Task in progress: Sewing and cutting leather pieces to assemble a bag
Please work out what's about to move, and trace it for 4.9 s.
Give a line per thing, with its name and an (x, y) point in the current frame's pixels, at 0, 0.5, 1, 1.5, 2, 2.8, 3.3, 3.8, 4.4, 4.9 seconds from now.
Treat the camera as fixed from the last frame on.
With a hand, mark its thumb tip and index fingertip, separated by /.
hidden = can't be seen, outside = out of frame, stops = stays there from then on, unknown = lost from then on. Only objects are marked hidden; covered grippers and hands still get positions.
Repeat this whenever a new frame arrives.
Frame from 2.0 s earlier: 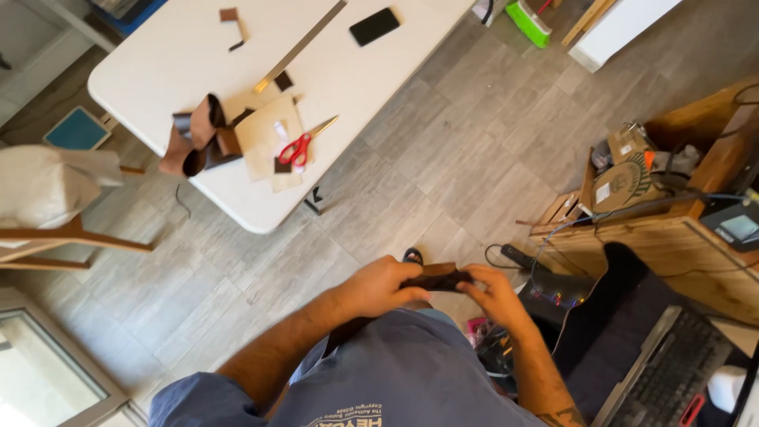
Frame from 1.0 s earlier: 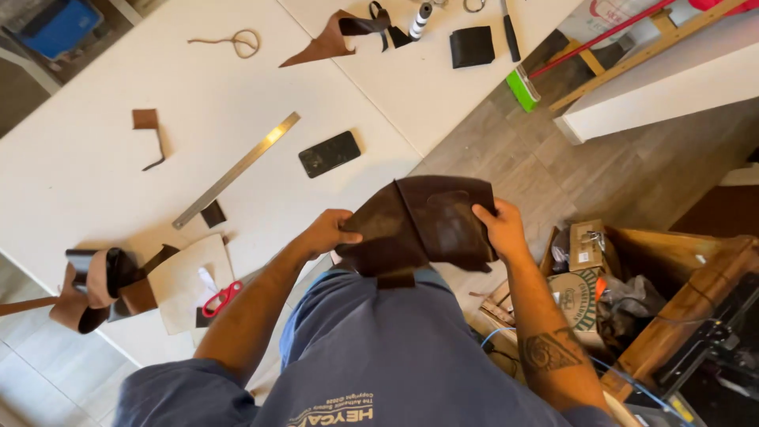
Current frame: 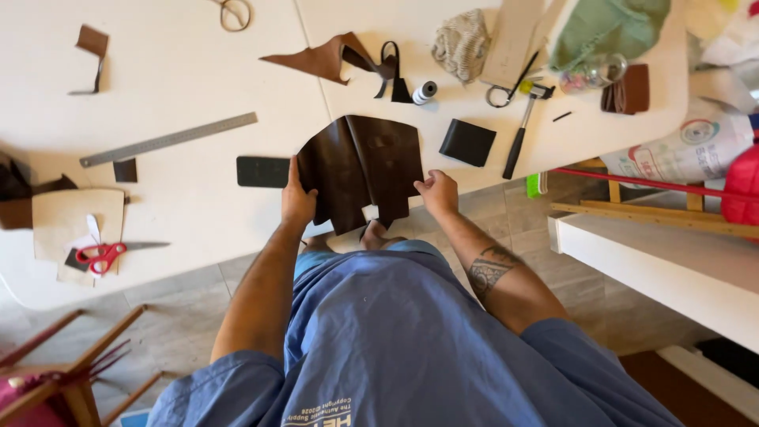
large dark brown stitched leather panel: (361, 170) (332, 174) (240, 188) (201, 132) stops
red-handled scissors: (114, 253) (114, 253) (114, 253) (114, 253) (142, 246) (206, 221) (200, 218) (193, 217) (237, 213) (227, 195)
long wide brown leather strip: (12, 184) (12, 184) (12, 184) (12, 184) (12, 184) (12, 184) outside outside (26, 162) (26, 162)
small dark four-sided leather patch: (76, 259) (76, 259) (76, 259) (76, 259) (76, 259) (76, 259) (76, 259) (76, 259) (74, 261) (210, 225)
left hand: (314, 188)/(290, 154) (274, 192)/(250, 162) (180, 219)/(153, 198) (157, 246)/(133, 230) (130, 246)/(129, 244) (216, 234)/(203, 219) (17, 207)/outside outside (104, 266)/(71, 250) (221, 231)/(199, 199)
right hand: (415, 181)/(430, 172) (405, 175)/(409, 174) (328, 168)/(332, 167) (321, 195)/(324, 197) (342, 229)/(345, 225) (223, 253)/(210, 225) (198, 247)/(203, 232) (188, 249)/(196, 234) (230, 244)/(240, 224) (211, 232)/(227, 207)

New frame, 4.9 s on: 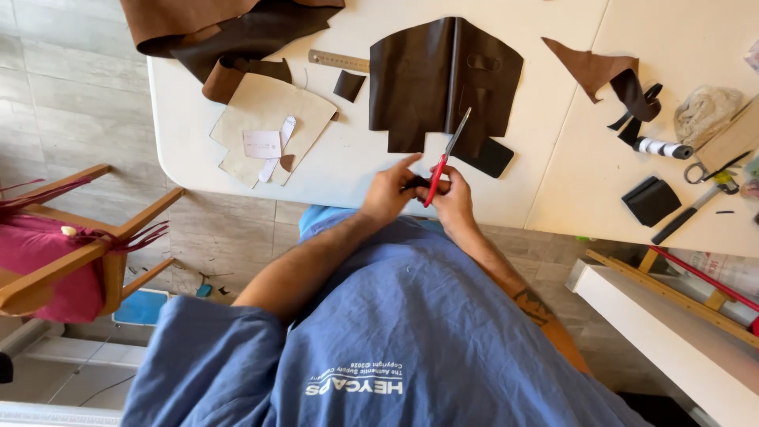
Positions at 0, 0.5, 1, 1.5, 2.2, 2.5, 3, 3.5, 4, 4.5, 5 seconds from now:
red-handled scissors: (445, 160) (578, 163) (435, 176) (558, 165) (475, 202) (481, 204) (480, 230) (542, 235) (564, 206) (504, 195) (480, 150)
small dark four-sided leather patch: (419, 184) (546, 116) stops
small half-round leather piece: (287, 163) (325, 172) (363, 182) (444, 176) (555, 169) stops
cream pattern card with white paper templates: (272, 127) (272, 127) (272, 127) (272, 127) (292, 142) (294, 156) (393, 123) (595, 47) (599, 67) stops
brown leather scrap with narrow tail: (267, 69) (267, 69) (267, 69) (267, 69) (267, 69) (267, 69) (267, 69) (267, 69) (267, 69) (280, 83) (427, 114)
left hand: (416, 191)/(417, 153) (299, 171)/(289, 156) (356, 182)/(361, 173) (355, 172)/(351, 151) (275, 162)/(245, 129) (279, 170)/(267, 151) (365, 143)/(353, 123) (544, 70)/(527, 53) (371, 93)/(351, 73) (292, 96)/(263, 67) (407, 112)/(399, 60)
right hand: (415, 190)/(433, 170) (539, 166)/(563, 166) (411, 199)/(430, 182) (519, 166)/(539, 165) (455, 218)/(474, 205) (459, 221)/(477, 209) (462, 240)/(476, 233) (523, 247)/(532, 242) (544, 222)/(554, 214) (484, 213)/(494, 202) (430, 167)/(458, 141)

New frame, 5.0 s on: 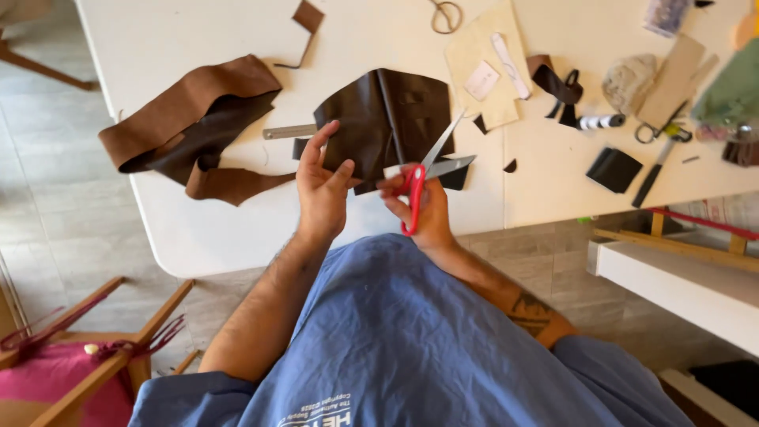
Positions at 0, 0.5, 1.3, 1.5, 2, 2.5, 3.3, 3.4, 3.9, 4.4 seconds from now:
red-handled scissors: (423, 173) (490, 140) (491, 140) (488, 148) (486, 151) (423, 222) (422, 209) (423, 210) (420, 205) (417, 208)
brown leather scrap with narrow tail: (356, 160) (450, 168) (421, 180) (410, 170) (418, 170) (399, 165) (399, 172) (399, 173) (396, 177) (390, 181)
left hand: (348, 161)/(328, 123) (421, 206)/(396, 157) (410, 198)/(407, 196) (407, 185)/(396, 178) (411, 187)/(398, 156) (404, 176)/(353, 137) (411, 174)/(359, 141) (412, 174)/(359, 139) (407, 175)/(351, 137) (402, 177)/(350, 135)
right hand: (385, 200)/(403, 171) (437, 170)/(457, 145) (440, 175)/(456, 145) (434, 185)/(455, 152) (431, 187)/(452, 153) (402, 251)/(404, 233) (406, 240)/(404, 222) (407, 238)/(405, 222) (409, 240)/(407, 227) (410, 240)/(409, 234)

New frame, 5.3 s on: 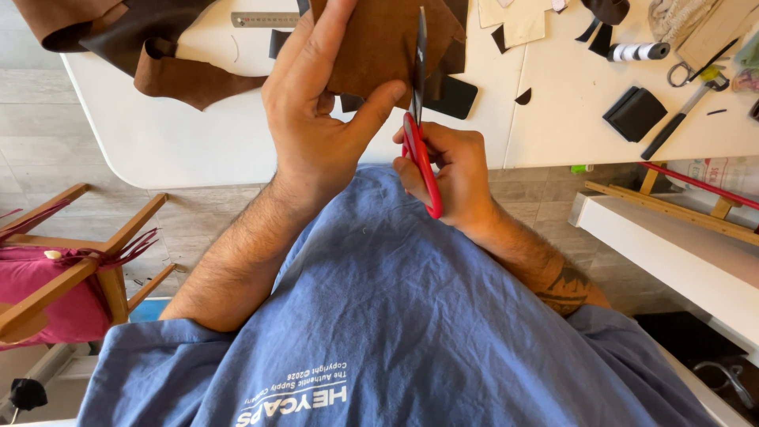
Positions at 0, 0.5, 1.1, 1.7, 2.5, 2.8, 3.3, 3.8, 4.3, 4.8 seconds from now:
brown leather scrap with narrow tail: (385, 47) (385, 52) (390, 59) (384, 62) (412, 40) (426, 48) (415, 59) (413, 62) (409, 55) (419, 57)
left hand: (399, 79)/outside (390, 84)/outside (392, 90)/outside (384, 90)/outside (388, 58)/(379, 79) (402, 63)/(404, 25) (397, 81)/(394, 26) (390, 86)/(391, 23) (378, 57)/(375, 42) (383, 53)/(379, 83)
right hand: (400, 159)/(398, 147) (405, 163)/(402, 156) (401, 164)/(401, 155) (404, 167)/(402, 160) (397, 154)/(398, 149) (401, 159)/(402, 146) (404, 157)/(403, 147) (412, 159)/(410, 158) (399, 160)/(397, 149) (396, 162)/(400, 133)

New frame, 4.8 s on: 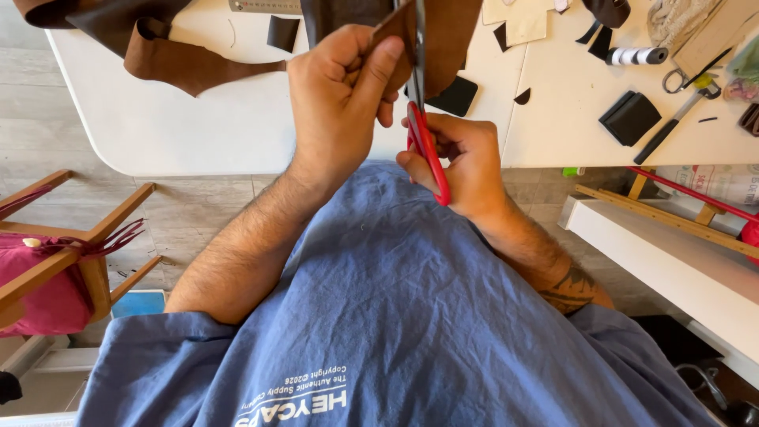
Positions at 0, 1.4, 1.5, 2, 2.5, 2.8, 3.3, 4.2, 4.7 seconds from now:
red-handled scissors: (419, 107) (418, 118) (418, 115) (419, 125) (418, 128) (418, 125) (410, 123) (480, 88) (493, 87)
brown leather scrap with narrow tail: (429, 45) (435, 56) (435, 60) (434, 75) (433, 74) (433, 84) (338, 42) stops
rounded brown leather cutout: hidden hidden hidden hidden hidden hidden (366, 128) (381, 97) (413, 100)
left hand: (393, 40)/(387, 71) (384, 47)/(372, 89) (386, 53)/(376, 91) (384, 66)/(354, 113) (382, 79)/(375, 107) (382, 90)/(368, 122) (374, 99)/(356, 135) (370, 69)/(370, 102) (404, 87)/(420, 94)
right hand: (398, 155)/(404, 126) (405, 159)/(409, 144) (404, 158)/(408, 137) (414, 165)/(414, 149) (409, 170)/(411, 147) (413, 166)/(413, 147) (407, 167)/(405, 139) (424, 145)/(442, 76) (428, 115)/(472, 73)

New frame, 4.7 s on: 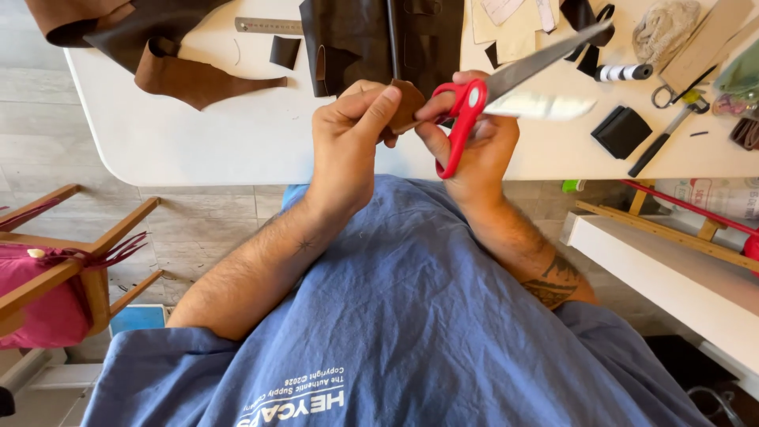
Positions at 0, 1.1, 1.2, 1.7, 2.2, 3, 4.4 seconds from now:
red-handled scissors: (478, 95) (489, 57) (488, 54) (485, 60) (491, 65) (487, 55) (498, 57)
rounded brown leather cutout: (403, 107) (418, 87) (418, 86) (419, 86) (423, 89) (420, 72) (429, 63)
left hand: (395, 95)/(410, 101) (411, 90)/(415, 79) (412, 90)/(415, 79) (414, 85)/(417, 80) (418, 88)/(423, 81) (420, 81)/(408, 46) (432, 72)/(420, 50)
right hand: (418, 121)/(458, 82) (425, 107)/(476, 55) (425, 105)/(475, 53) (427, 104)/(467, 61) (428, 102)/(470, 65) (427, 91)/(458, 53) (437, 86)/(474, 48)

